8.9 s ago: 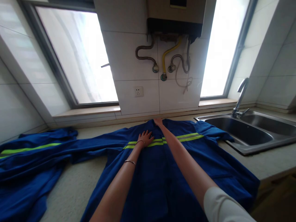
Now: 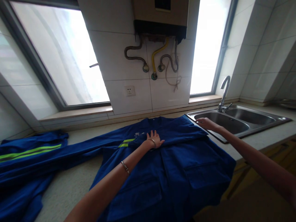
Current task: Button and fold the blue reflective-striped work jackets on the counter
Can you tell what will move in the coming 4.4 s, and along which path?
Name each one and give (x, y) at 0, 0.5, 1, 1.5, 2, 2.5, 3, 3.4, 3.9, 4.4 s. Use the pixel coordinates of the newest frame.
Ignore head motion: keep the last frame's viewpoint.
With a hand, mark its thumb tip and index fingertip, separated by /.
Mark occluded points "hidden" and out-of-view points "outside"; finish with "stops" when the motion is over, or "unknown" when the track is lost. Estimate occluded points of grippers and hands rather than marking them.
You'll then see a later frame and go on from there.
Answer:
left hand: (164, 141)/(158, 135) (154, 141)/(149, 135) (135, 140)/(135, 138) (130, 142)/(134, 144) unknown
right hand: (198, 123)/(194, 122) (179, 127)/(180, 123) (179, 127)/(180, 123) (180, 127)/(180, 123) (180, 128)/(180, 124) (177, 123)/(177, 120) (180, 122)/(178, 119) (176, 133)/(174, 128) (196, 126)/(197, 127) (196, 130)/(199, 129)

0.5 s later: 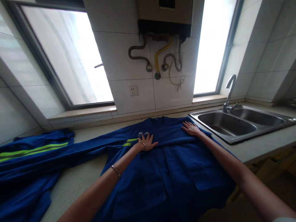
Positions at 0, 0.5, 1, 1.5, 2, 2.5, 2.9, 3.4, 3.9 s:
left hand: (157, 141)/(152, 135) (138, 140)/(138, 137) (134, 142)/(137, 143) unknown
right hand: (182, 127)/(183, 123) (183, 127)/(183, 123) (183, 127)/(183, 123) (183, 128)/(183, 124) (180, 123)/(180, 120) (183, 122)/(181, 119) (179, 133)/(177, 128) (200, 126)/(200, 127) (200, 130)/(203, 129)

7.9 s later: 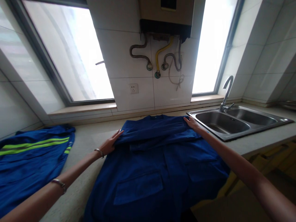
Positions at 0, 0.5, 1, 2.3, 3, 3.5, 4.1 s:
left hand: (112, 146)/(123, 132) (121, 144)/(130, 135) (127, 149)/(137, 146) (146, 143)/(146, 144) (144, 146)/(145, 150) (144, 149)/(146, 148) (134, 151)/(135, 153)
right hand: (184, 119)/(185, 121) (186, 127)/(189, 126) (188, 129)/(190, 130) (183, 125)/(185, 127) (194, 135)/(197, 137) (197, 134)/(197, 133) (194, 135)/(199, 140)

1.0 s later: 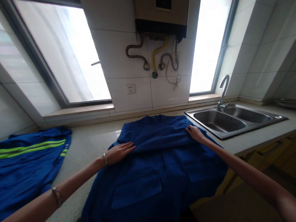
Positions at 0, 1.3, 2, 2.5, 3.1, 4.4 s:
left hand: (125, 150)/(135, 146) (144, 144)/(144, 145) (142, 147)/(143, 150) (142, 149)/(144, 149) (133, 151)/(133, 153) (133, 140)/(133, 135)
right hand: (187, 129)/(188, 129) (181, 124)/(183, 126) (191, 134)/(195, 136) (195, 133)/(195, 132) (192, 134)/(197, 139) (180, 134)/(181, 128)

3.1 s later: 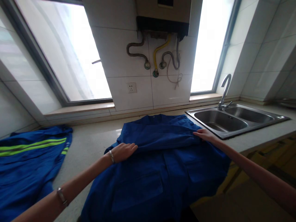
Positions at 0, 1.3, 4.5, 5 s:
left hand: (133, 150)/(133, 152) (133, 139)/(133, 134) unknown
right hand: (192, 133)/(198, 138) (180, 133)/(181, 127) unknown

